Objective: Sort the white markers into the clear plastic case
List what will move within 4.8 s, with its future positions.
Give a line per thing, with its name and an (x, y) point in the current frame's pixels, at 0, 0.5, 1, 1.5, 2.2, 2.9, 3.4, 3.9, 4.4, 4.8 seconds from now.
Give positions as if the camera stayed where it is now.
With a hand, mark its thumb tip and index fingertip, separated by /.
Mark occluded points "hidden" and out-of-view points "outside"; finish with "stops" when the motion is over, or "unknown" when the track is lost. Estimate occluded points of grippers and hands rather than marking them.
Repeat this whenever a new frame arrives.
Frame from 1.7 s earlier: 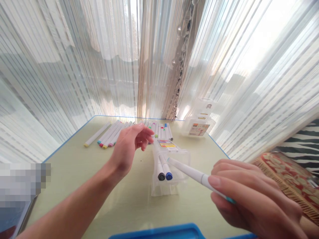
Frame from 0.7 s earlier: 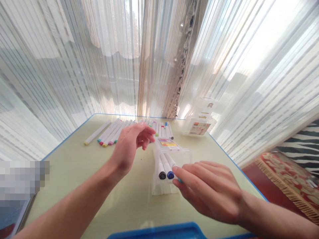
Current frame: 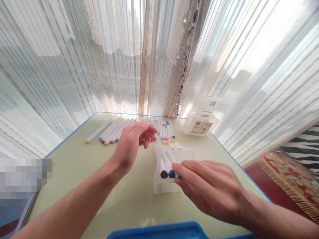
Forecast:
left hand: (151, 123)/(157, 134) (152, 124)/(157, 134) (152, 124)/(158, 134) (153, 124)/(158, 134) (153, 124)/(158, 134) (152, 125)/(157, 134) (143, 123)/(146, 130) (138, 130)/(140, 130) (145, 137)/(147, 138) (148, 140)/(149, 138)
right hand: (181, 180)/(176, 170) (182, 180)/(174, 169) (185, 182)/(179, 174) (190, 182)/(182, 177) (192, 181)/(185, 182) (215, 159)/(207, 166) (186, 135)/(186, 139) (183, 138)/(183, 142) (181, 139)/(181, 144) (181, 139)/(181, 145)

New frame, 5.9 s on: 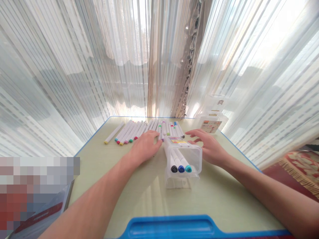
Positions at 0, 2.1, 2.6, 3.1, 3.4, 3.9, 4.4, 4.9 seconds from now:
white marker with purple ends: (163, 131) (164, 131) (161, 131) (158, 132) (158, 132) (159, 133) (157, 131) (152, 124)
left hand: (161, 139)/(160, 137) (159, 144)/(167, 138) (160, 144)/(163, 142) (158, 141)/(156, 139) (158, 141)/(155, 138) (162, 141)/(156, 142) (153, 136)/(150, 139) (147, 121)/(145, 125)
right hand: (187, 141)/(184, 135) (187, 141)/(180, 138) (187, 141)/(180, 139) (187, 141)/(180, 140) (187, 141)/(180, 141) stops

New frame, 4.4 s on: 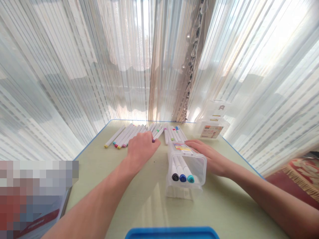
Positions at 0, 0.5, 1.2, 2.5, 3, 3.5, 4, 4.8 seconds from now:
white marker with purple ends: (158, 135) (153, 129) (170, 125) (187, 134) (189, 136) stops
left hand: (154, 140)/(151, 143) (148, 125)/(147, 130) (153, 129)/(152, 128) (162, 133)/(166, 133) (169, 137)/(167, 137) (171, 138)/(168, 138) (170, 138)/(168, 138) (164, 135)/(168, 138)
right hand: (188, 149)/(181, 147) (188, 150)/(182, 147) (201, 133)/(193, 132) (211, 136)/(208, 132) (206, 138)/(206, 136) (206, 138)/(206, 139) stops

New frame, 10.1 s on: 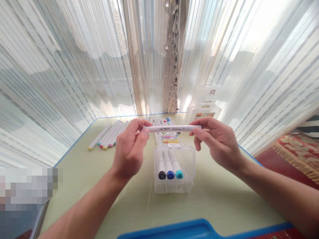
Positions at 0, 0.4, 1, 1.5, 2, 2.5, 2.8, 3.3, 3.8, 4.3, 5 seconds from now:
right hand: (193, 128)/(192, 129) (194, 128)/(192, 129) (198, 125)/(193, 125) (199, 124)/(193, 126) (199, 125)/(193, 127) (198, 125)/(193, 127) (198, 125)/(192, 127) (197, 123)/(192, 125) (200, 123)/(193, 125) (201, 123)/(193, 124) (198, 123)/(193, 125)

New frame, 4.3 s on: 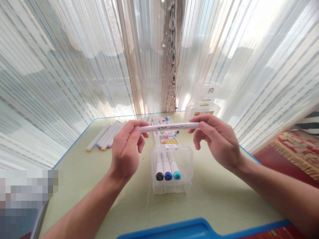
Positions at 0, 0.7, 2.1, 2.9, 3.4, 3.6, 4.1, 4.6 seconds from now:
left hand: (141, 127)/(149, 127) (144, 128)/(148, 128) (156, 132)/(152, 134) (146, 126)/(150, 128) (145, 128)/(150, 129) (145, 129)/(150, 129) (146, 130)/(150, 129) (147, 129)/(151, 130)
right hand: (199, 122)/(192, 124) (196, 123)/(191, 125) (187, 132)/(190, 134) (197, 122)/(191, 126) stops

